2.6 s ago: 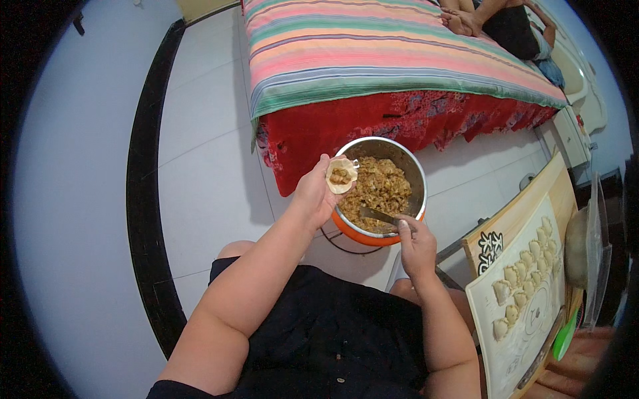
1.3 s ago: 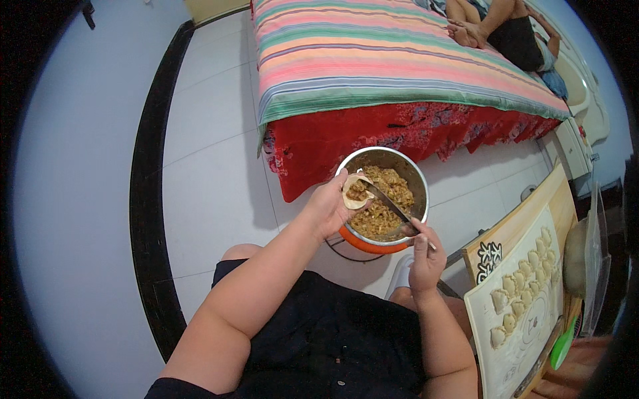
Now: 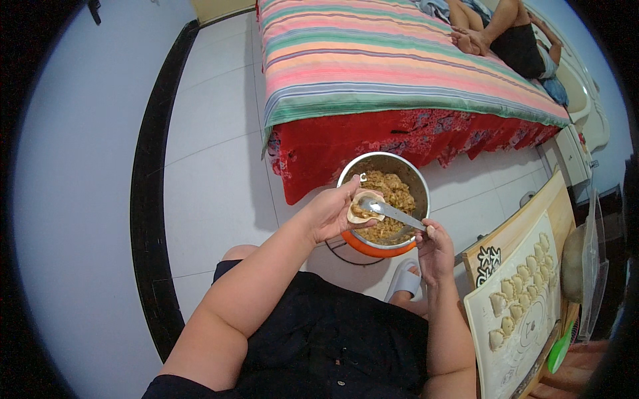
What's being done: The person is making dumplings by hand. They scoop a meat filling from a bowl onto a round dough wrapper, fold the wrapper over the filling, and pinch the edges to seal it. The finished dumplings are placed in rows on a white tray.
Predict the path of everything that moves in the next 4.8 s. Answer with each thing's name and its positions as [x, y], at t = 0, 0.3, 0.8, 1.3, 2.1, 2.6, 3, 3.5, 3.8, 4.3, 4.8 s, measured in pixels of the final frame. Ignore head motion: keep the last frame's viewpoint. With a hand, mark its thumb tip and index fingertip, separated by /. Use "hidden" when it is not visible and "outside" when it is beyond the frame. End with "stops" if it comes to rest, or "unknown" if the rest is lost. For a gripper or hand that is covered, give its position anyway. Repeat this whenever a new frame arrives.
dough wrapper with meat filling (dumpling): [365, 206] [363, 207] [352, 191] [365, 195] [393, 221] [397, 222] [391, 223] [396, 225] [398, 213] [395, 217] [395, 219]
metal spoon: [392, 212] [394, 213] [407, 211] [408, 231] hidden hidden hidden hidden [412, 227] hidden hidden
left hand: [352, 176]/[376, 188] [354, 177]/[377, 191] [338, 169]/[361, 178] [364, 181]/[372, 177] [388, 205]/[402, 208] [396, 208]/[409, 211] [391, 210]/[397, 196] [399, 238]/[406, 208] [395, 223]/[400, 197] [390, 225]/[398, 201] [391, 229]/[398, 208]
right hand: [432, 228]/[425, 220] [438, 229]/[431, 221] [439, 226]/[433, 218] [422, 230]/[430, 218] [396, 239]/[402, 231] [406, 232]/[411, 225] [404, 229]/[407, 222] [407, 232]/[413, 220] [415, 229]/[422, 214] [408, 231]/[409, 223] [409, 229]/[412, 219]

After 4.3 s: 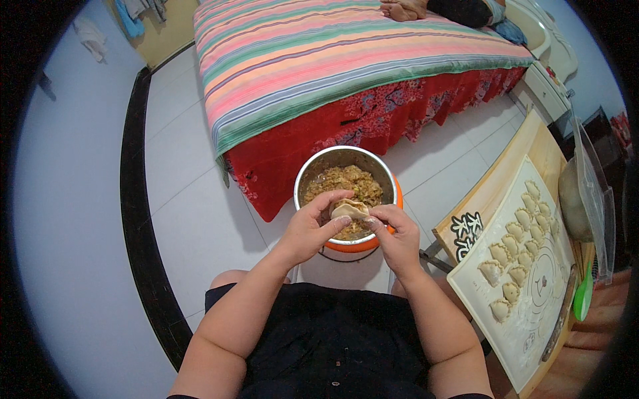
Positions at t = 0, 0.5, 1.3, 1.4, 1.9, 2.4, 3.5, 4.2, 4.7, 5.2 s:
dough wrapper with meat filling (dumpling): [351, 210] [351, 213] [353, 219] [352, 218] [351, 222] [353, 223] [354, 226] [355, 224] [363, 209] [364, 212]
left hand: [347, 221]/[350, 194] [349, 224]/[352, 201] [352, 229]/[357, 206] [349, 227]/[354, 204] [351, 230]/[356, 203] [350, 232]/[355, 210] [355, 234]/[356, 216] [354, 234]/[359, 215] [360, 226]/[362, 203] [363, 228]/[366, 205]
right hand: [369, 222]/[369, 213] [369, 219]/[370, 209] [369, 223]/[370, 212] [369, 222]/[370, 209] [366, 226]/[365, 216] [370, 225]/[370, 214] [372, 227]/[373, 218] [371, 229]/[371, 219] [376, 222]/[384, 206] [374, 223]/[375, 211]

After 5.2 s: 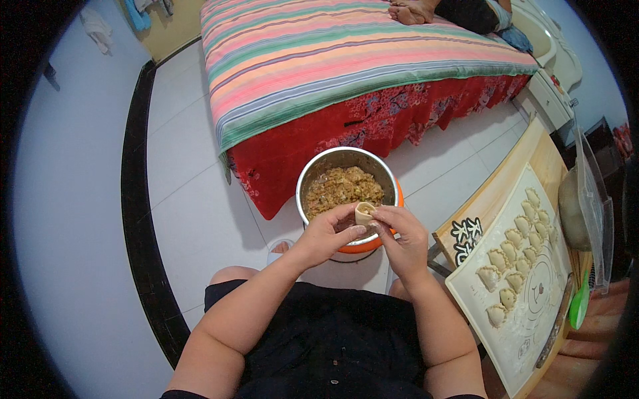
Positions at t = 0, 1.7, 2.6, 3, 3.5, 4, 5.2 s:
dough wrapper with meat filling (dumpling): [365, 213] [363, 224] [360, 227] [359, 233] stops
left hand: [364, 230]/[368, 207] [364, 235]/[370, 215] [363, 235]/[370, 218] [364, 239]/[370, 224] [363, 240]/[370, 223] [366, 242]/[373, 225] [357, 218]/[368, 212]

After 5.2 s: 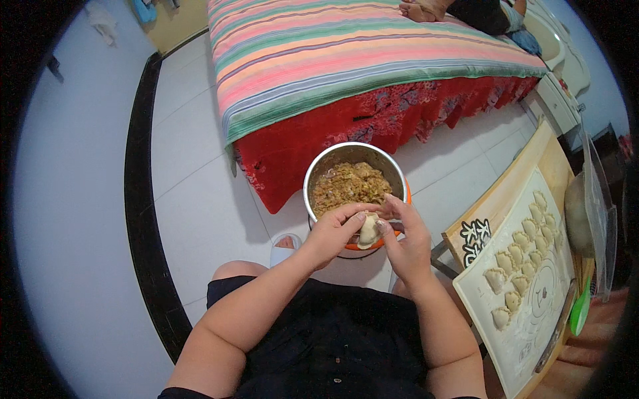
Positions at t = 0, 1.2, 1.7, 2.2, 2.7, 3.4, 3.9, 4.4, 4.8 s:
dough wrapper with meat filling (dumpling): [368, 230] [372, 227] [371, 224] [371, 223] [372, 225] [359, 235] [405, 272] [534, 336] [532, 318]
left hand: [366, 215]/[377, 209] [371, 227]/[377, 208] [372, 227]/[377, 208] [374, 230]/[380, 205] [372, 228]/[380, 207] [349, 200]/[373, 210] [379, 234]/[398, 239] [393, 234]/[399, 227] [386, 229]/[392, 221]
right hand: [381, 223]/[387, 199] [383, 224]/[383, 206] [384, 224]/[388, 205] [383, 222]/[391, 202] [382, 222]/[391, 203] [362, 249]/[362, 211] [398, 279]/[401, 252] [516, 333]/[526, 315] [522, 318]/[532, 302]

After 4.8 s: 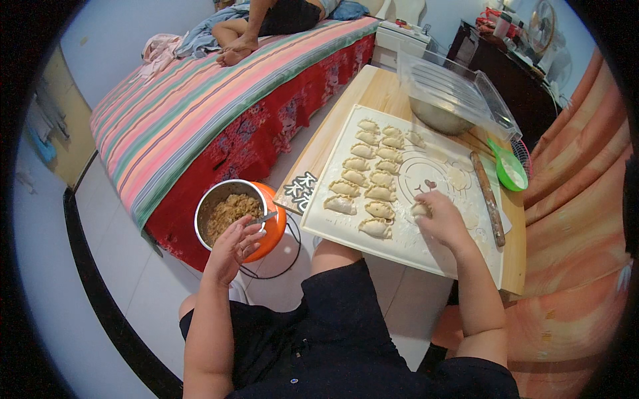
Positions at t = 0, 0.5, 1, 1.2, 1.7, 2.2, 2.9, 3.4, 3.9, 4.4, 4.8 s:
dough wrapper with meat filling (dumpling): [420, 209] [420, 182] [415, 153] stops
metal spoon: [262, 219] [262, 219] [262, 219] [262, 219] [262, 219] [262, 219] [262, 219] [262, 219] [262, 219] [247, 227] [255, 222]
round dough wrapper: [457, 179] [457, 179] [450, 163] [447, 156] [439, 139] [231, 224] [233, 227] [227, 219] [212, 223] [193, 224] [190, 225]
left hand: [240, 224]/[250, 219] [242, 221]/[251, 214] [247, 217]/[254, 210] [246, 217]/[254, 211] [235, 221]/[243, 216] [225, 222]/[240, 215] [228, 217]/[240, 220] [223, 220]/[236, 217] [215, 221]/[221, 215] [195, 221]/[203, 216] [192, 222]/[202, 216]
right hand: [421, 217]/[421, 199] [421, 190]/[421, 179] [430, 150]/[428, 138] [436, 153]/[436, 142] [438, 141]/[437, 138] [247, 213]/[244, 218] [241, 220]/[242, 223] [243, 227]/[234, 214] [250, 219]/[241, 205] [262, 230]/[254, 223] [259, 220]/[255, 215]

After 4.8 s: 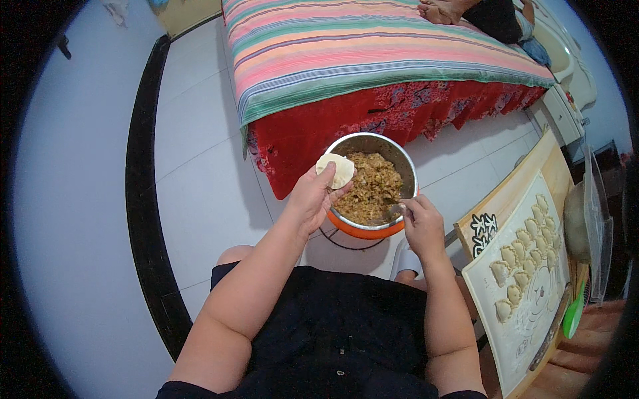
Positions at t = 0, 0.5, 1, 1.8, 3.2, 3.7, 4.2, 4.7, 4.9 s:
metal spoon: [398, 209] [382, 214] [373, 219] [366, 228] [395, 192] [371, 192] [393, 216] [382, 219] [374, 217]
left hand: [331, 161]/[343, 161] [326, 159]/[339, 159] [324, 160]/[339, 160] [323, 159]/[339, 161] [322, 166]/[335, 164] [321, 161]/[344, 164] [316, 157]/[337, 161] stops
right hand: [404, 211]/[402, 202] [391, 219]/[390, 216] [389, 228]/[385, 221] [374, 243]/[372, 231] [428, 201]/[414, 198] [392, 230]/[391, 215] [408, 218]/[407, 213] [404, 214]/[397, 216] [403, 212]/[395, 213]

